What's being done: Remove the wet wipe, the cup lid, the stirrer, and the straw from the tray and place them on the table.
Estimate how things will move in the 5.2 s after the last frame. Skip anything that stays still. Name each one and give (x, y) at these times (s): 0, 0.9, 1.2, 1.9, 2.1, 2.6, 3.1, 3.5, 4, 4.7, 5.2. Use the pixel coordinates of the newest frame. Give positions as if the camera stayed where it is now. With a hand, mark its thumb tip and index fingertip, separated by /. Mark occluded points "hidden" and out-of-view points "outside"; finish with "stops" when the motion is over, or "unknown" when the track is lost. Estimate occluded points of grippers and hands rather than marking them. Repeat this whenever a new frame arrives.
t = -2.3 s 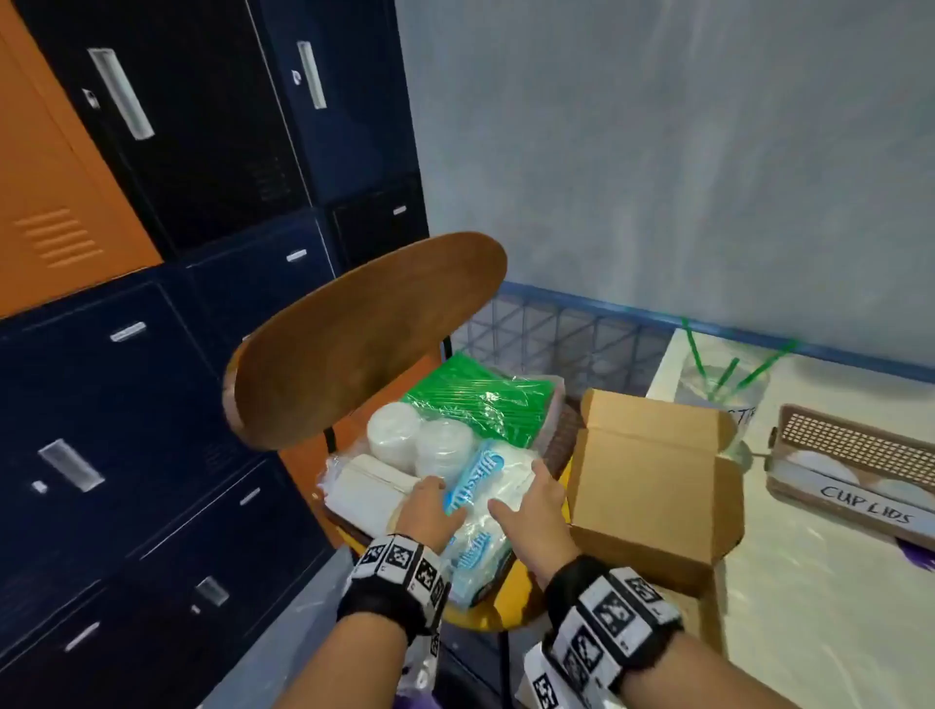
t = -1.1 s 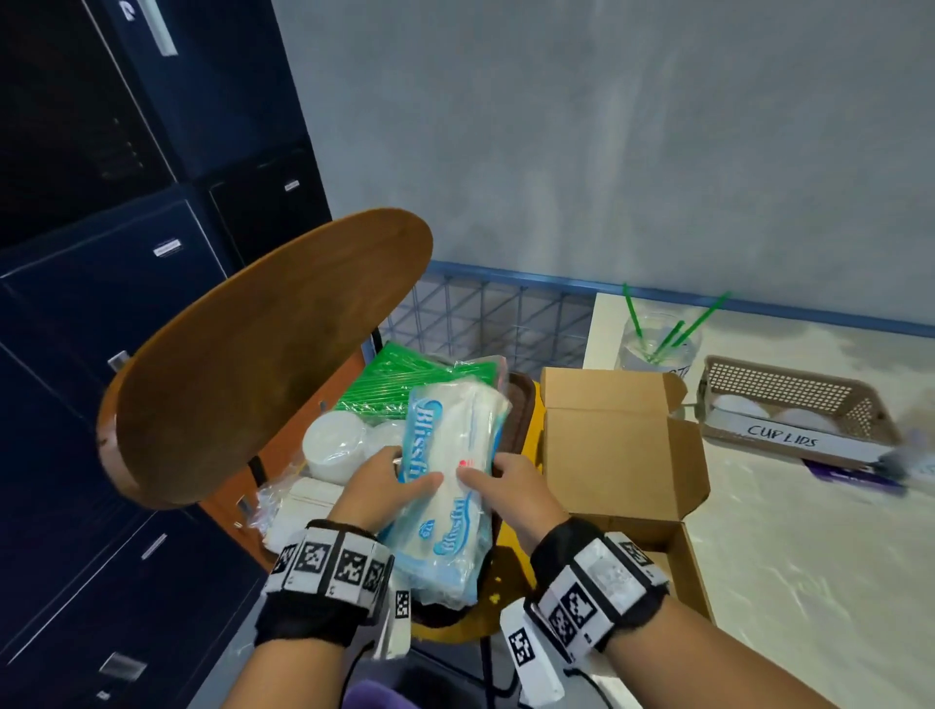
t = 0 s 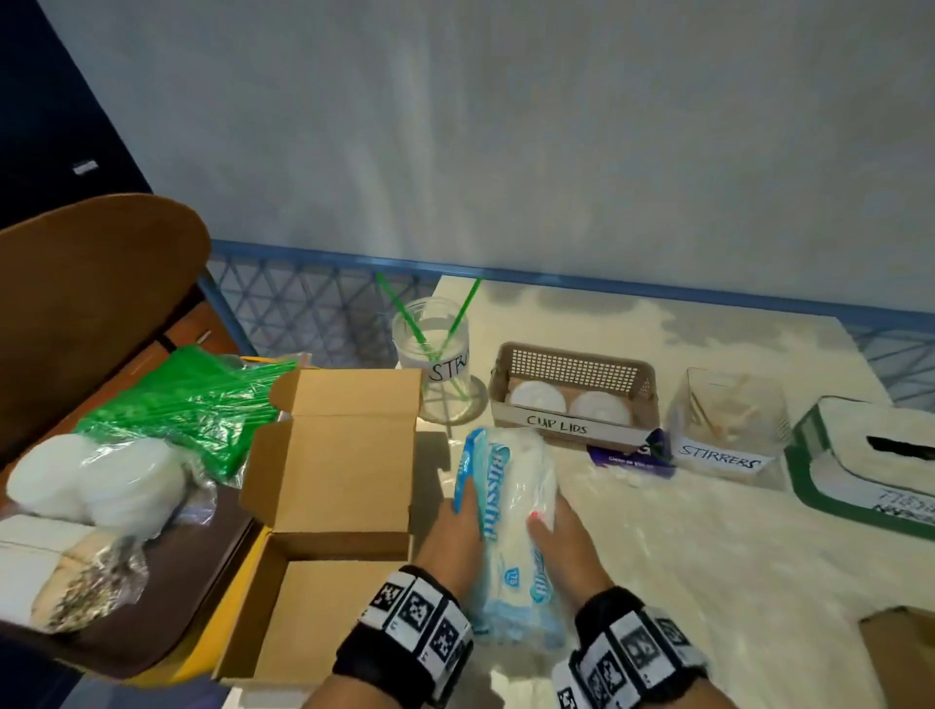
blue and white wet wipe pack: (511, 534) (491, 522) stops
clear zip bag for cup lids: (110, 485) (110, 485) (110, 485) (115, 477) (118, 476) (59, 440) (84, 307) (448, 385) (583, 505) (574, 519) (586, 508)
stack of white cup lids: (56, 477) (56, 477) (56, 477) (58, 467) (63, 466) outside outside (416, 328) (588, 453) (572, 471) (582, 470)
stack of white cup lids: (136, 487) (136, 487) (136, 487) (140, 480) (144, 481) (94, 450) (130, 362) (484, 455) (585, 554) (578, 557) (595, 546)
left hand: (498, 490)/(487, 487) (465, 494)/(468, 484) (181, 398)/(171, 401) (67, 471)/(24, 468) (66, 460)/(21, 459) (4, 418)/outside outside/(36, 268) (437, 368)/(431, 334) (568, 455)/(536, 453) (502, 520)/(494, 467) (496, 472)/(490, 432)
right hand: (530, 517)/(532, 481) (502, 470)/(536, 438) (282, 426)/(289, 388) (103, 486)/(193, 478) (109, 487)/(200, 478) (46, 477)/(125, 443) (93, 400)/(187, 332) (483, 496)/(514, 408) (576, 474)/(589, 444) (568, 483)/(589, 466) (561, 449)/(598, 405)

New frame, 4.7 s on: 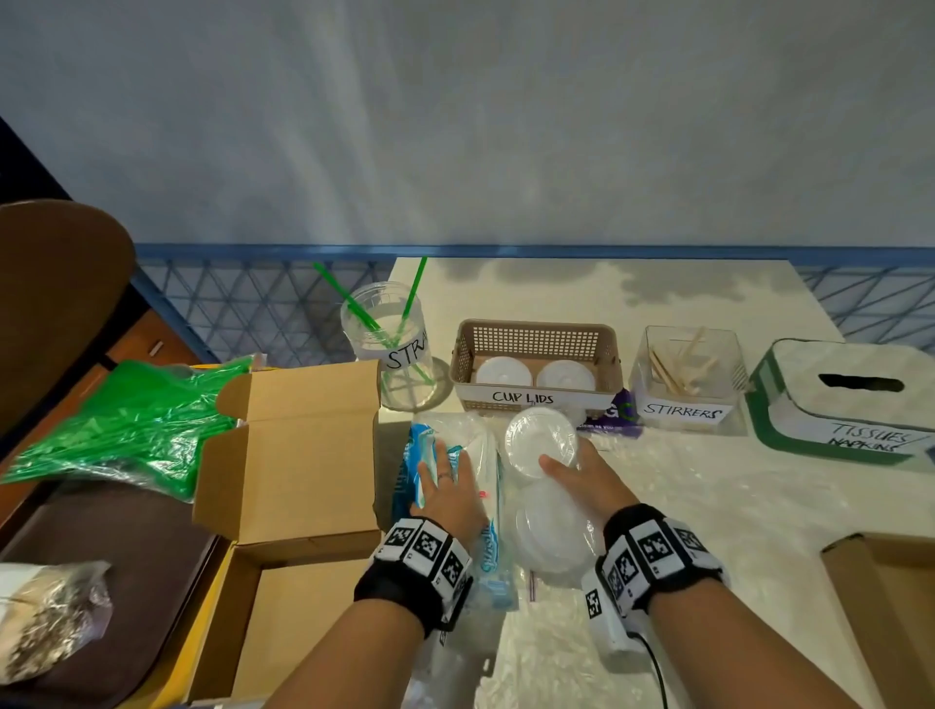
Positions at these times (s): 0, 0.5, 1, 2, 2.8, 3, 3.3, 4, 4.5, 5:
bag of wooden stirrers: (44, 618) (44, 618) (118, 582) (132, 555) (454, 423) (489, 431) (466, 452) (455, 482) (451, 493) (451, 493)
left hand: (475, 501)/(463, 448) (458, 456)/(450, 415) outside outside (373, 421)/(358, 381) (464, 461)/(427, 404) (450, 480)/(412, 426) (402, 455)/(393, 398) outside (79, 447)/(29, 436)
right hand: (537, 456)/(558, 436) (521, 424)/(554, 375) outside outside (381, 448)/(433, 378) (459, 459)/(502, 404) (453, 477)/(480, 431) (405, 447)/(432, 383) (18, 402)/(94, 350) (159, 460)/(230, 444)

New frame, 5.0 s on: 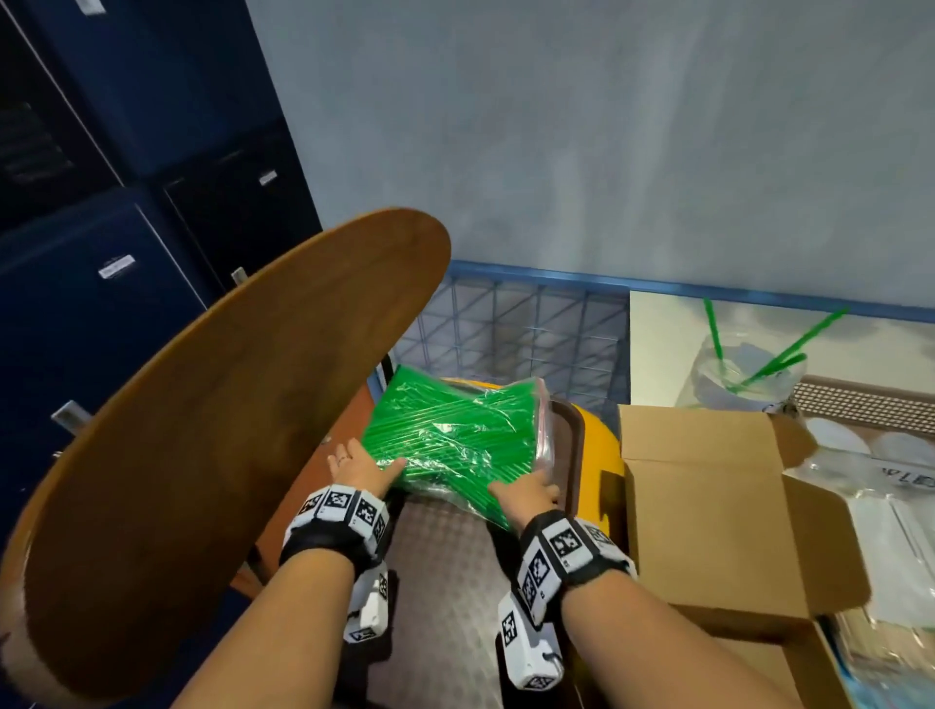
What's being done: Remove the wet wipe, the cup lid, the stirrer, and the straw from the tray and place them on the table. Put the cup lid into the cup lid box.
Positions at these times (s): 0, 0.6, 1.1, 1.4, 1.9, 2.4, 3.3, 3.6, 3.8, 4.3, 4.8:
bag of green straws: (460, 439) (452, 415) (727, 366) outside outside outside outside outside stops
left hand: (400, 456)/(345, 435) (384, 405)/(343, 412) (593, 404)/(466, 343) outside/(828, 397) outside outside outside outside outside outside outside
right hand: (492, 484)/(543, 474) (499, 441)/(515, 433) (889, 399)/(898, 347) outside outside outside outside outside outside outside outside

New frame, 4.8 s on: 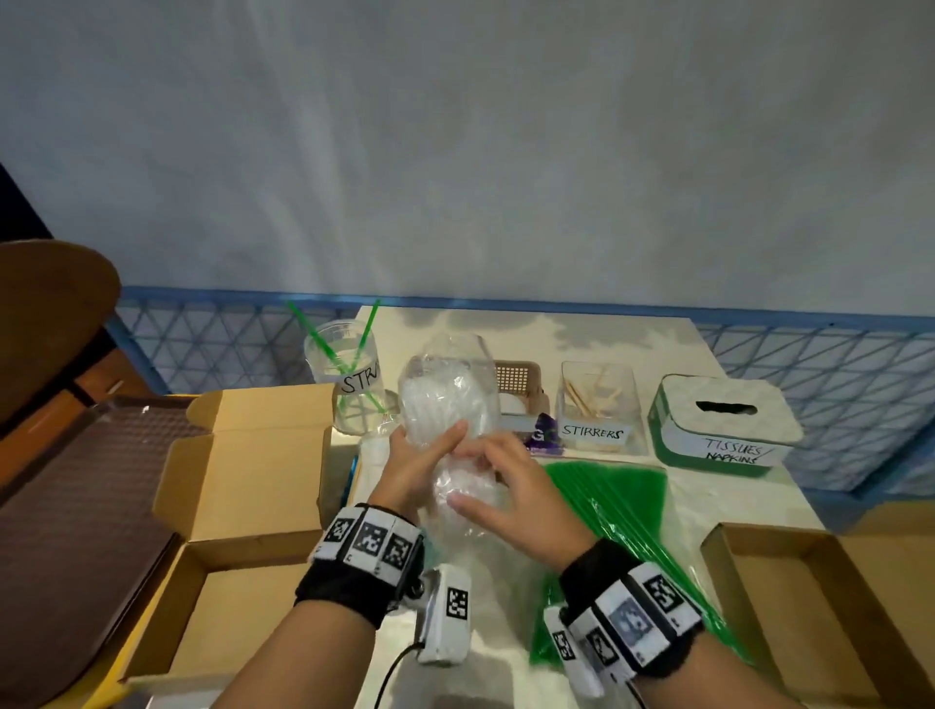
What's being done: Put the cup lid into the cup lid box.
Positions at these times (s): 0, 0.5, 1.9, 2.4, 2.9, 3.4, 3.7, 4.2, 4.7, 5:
clear zip bag for cup lids: (453, 431) (503, 461) (529, 539) (516, 536) (510, 536) (517, 510) (509, 534) stops
stack of white cup lids: (446, 402) (492, 426) (498, 495) (498, 495) (498, 495) (498, 495) (498, 495) (483, 483) (493, 476) (505, 479)
stack of white cup lids: (465, 490) (532, 525) (466, 559) stops
left hand: (476, 417)/(437, 418) (526, 464)/(524, 449) (560, 532)/(562, 527) (587, 545)/(575, 540) (546, 516)/(551, 524) (490, 459)/(494, 470) (546, 471)/(549, 481) (485, 475)/(451, 468) (491, 484)/(450, 467) (466, 470)/(471, 478)
right hand: (446, 494)/(449, 446) (527, 472)/(534, 440) (588, 539)/(589, 537) (575, 531)/(574, 527) (576, 511)/(575, 518) (622, 489)/(628, 480) (530, 483)/(532, 503) (521, 495)/(518, 485) (509, 479)/(518, 467) (519, 482)/(529, 465)

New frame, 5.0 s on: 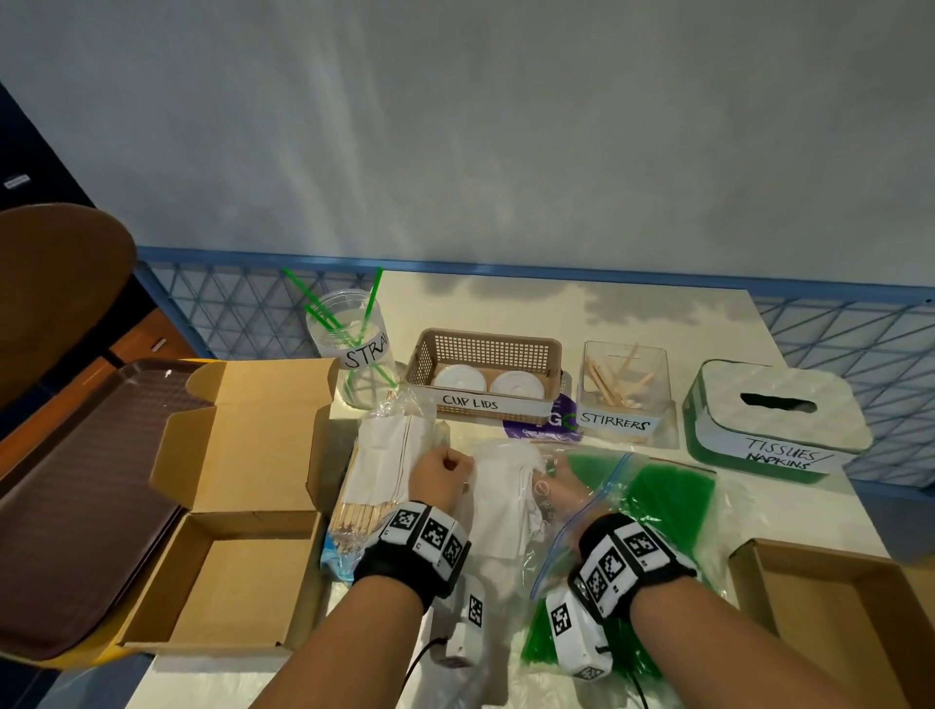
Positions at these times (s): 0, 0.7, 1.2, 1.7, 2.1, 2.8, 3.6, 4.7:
clear zip bag for cup lids: (514, 519) (536, 527) (544, 529) stops
stack of white cup lids: (504, 475) (570, 487) (722, 432) (511, 372) (440, 318) (457, 351) (456, 369) (448, 367)
left hand: (468, 458)/(471, 468) (519, 473)/(513, 435) (514, 458)/(494, 427) (447, 286)/(513, 364) (437, 295)/(441, 310) (456, 337)/(441, 346) (437, 350)/(432, 363) (424, 350)/(419, 363)
right hand: (525, 475)/(540, 454) (573, 471)/(569, 460) (736, 409)/(734, 389) (507, 413)/(501, 304) (449, 292)/(492, 253) (462, 342)/(475, 351) (466, 352)/(480, 367) (464, 345)/(476, 370)

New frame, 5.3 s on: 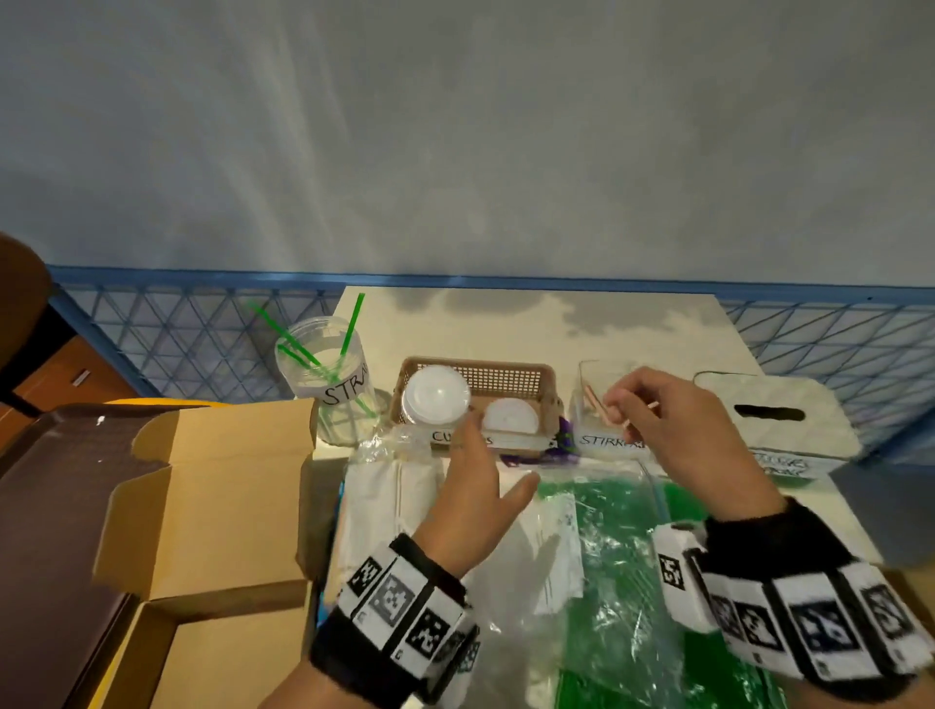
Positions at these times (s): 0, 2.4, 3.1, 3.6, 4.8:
clear zip bag for cup lids: (570, 570) (522, 553) (513, 545) (526, 550) (526, 550)
stack of white cup lids: hidden (497, 527) (680, 468) (557, 360) (509, 395)
left hand: (542, 470)/(493, 403) (478, 534)/(476, 547) (465, 535)/(471, 518) (521, 333)/(555, 404) (517, 356)/(495, 369)
right hand: (612, 391)/(602, 402) (551, 549)/(545, 539) (722, 475)/(718, 466) (580, 409)/(627, 288) (521, 355)/(525, 362)

